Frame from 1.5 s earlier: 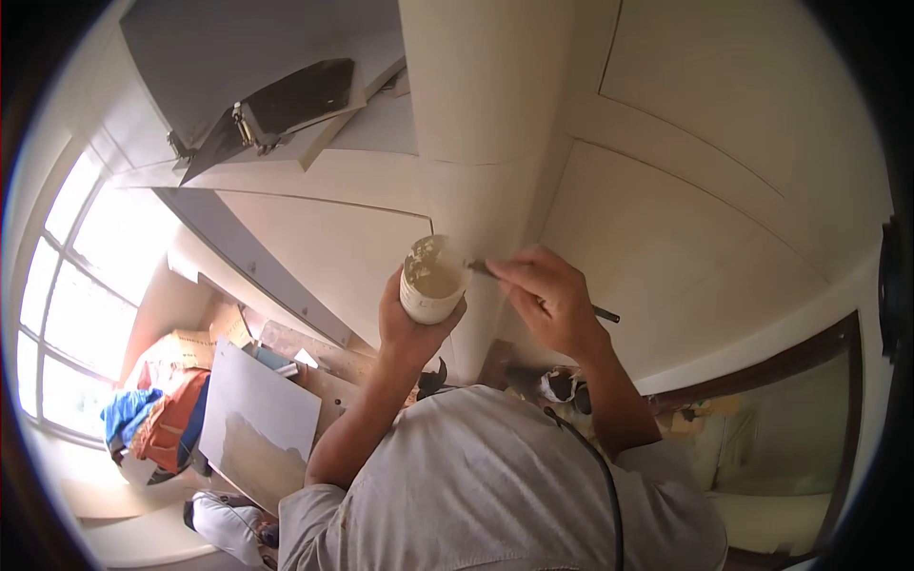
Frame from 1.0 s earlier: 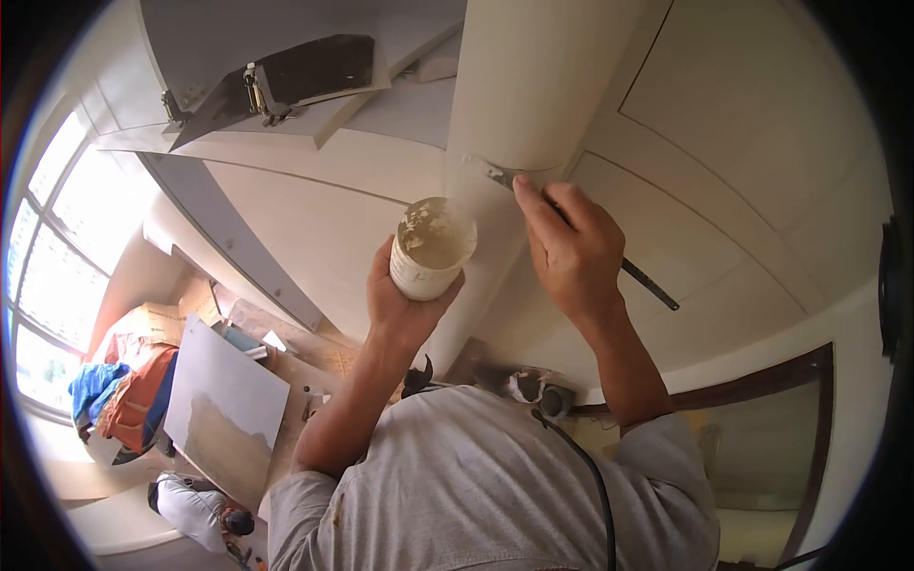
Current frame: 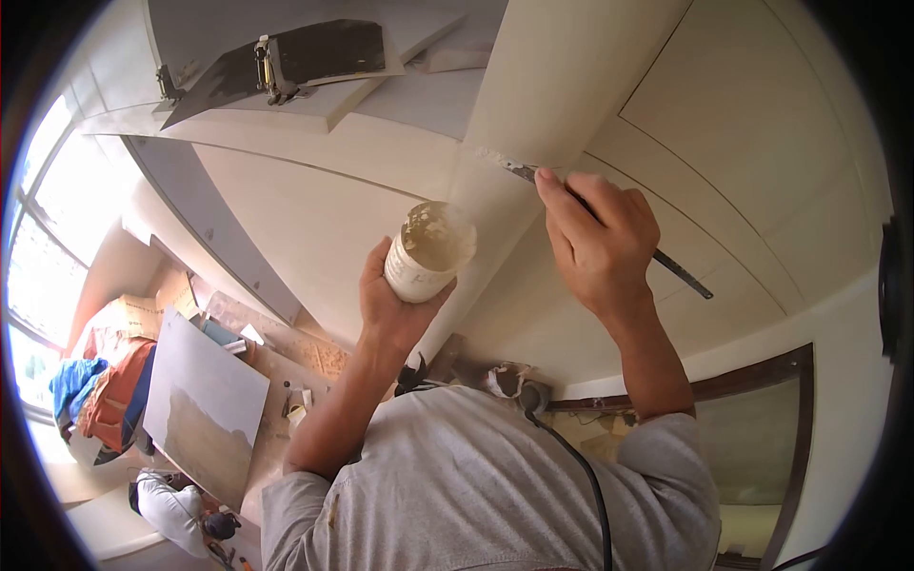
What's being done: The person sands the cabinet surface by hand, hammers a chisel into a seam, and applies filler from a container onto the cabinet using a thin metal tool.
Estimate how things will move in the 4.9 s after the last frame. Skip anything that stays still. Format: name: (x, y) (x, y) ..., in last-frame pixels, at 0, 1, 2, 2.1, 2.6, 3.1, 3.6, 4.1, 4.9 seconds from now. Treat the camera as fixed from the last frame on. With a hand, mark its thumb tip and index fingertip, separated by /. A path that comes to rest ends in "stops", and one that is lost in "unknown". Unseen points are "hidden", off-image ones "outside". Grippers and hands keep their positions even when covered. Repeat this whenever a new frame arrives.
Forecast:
clear plastic container of cream filler: (433, 252) (428, 251) (431, 256) (430, 256) (435, 256) (436, 257) (438, 256) (439, 257) (436, 286)
thin dark metal hacksaw blade: (608, 224) (582, 212) (606, 202) (605, 207) (601, 205) (604, 205) (601, 202) (609, 208) (596, 270)
right hand: (553, 195)/(545, 173) (547, 198)/(535, 177) (564, 181)/(558, 164) (561, 184)/(557, 169) (556, 186)/(550, 172) (564, 182)/(554, 172) (555, 185)/(547, 172) (564, 186)/(561, 169) (522, 297)/(510, 281)

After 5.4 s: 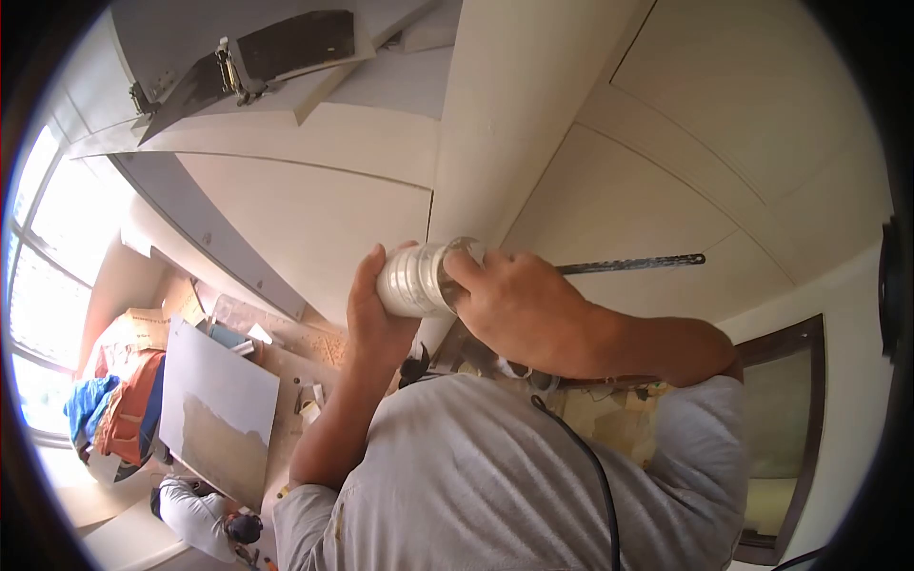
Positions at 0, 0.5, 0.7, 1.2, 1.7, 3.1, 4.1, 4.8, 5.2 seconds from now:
clear plastic container of cream filler: (427, 280) (449, 280) (445, 255) (452, 233) (433, 237) (433, 248) (414, 263) (413, 291) (413, 296)
thin dark metal hacksaw blade: (568, 270) (611, 266) (586, 252) (614, 186) (618, 183) (617, 170) (628, 180) (576, 262) (548, 236)
left hand: (373, 242)/(414, 237) (392, 243)/(432, 243) (399, 231)/(437, 219) (403, 220)/(437, 201) (392, 226)/(421, 207) (387, 232)/(420, 210) (368, 246)/(421, 221) (357, 265)/(403, 250) (365, 264)/(417, 253)
right hand: (493, 303)/(485, 282) (535, 301)/(514, 283) (554, 256)/(531, 240) (577, 172)/(565, 156) (575, 169)/(569, 154) (583, 165)/(590, 156) (608, 182)/(622, 173) (485, 297)/(478, 278) (475, 317)/(476, 298)

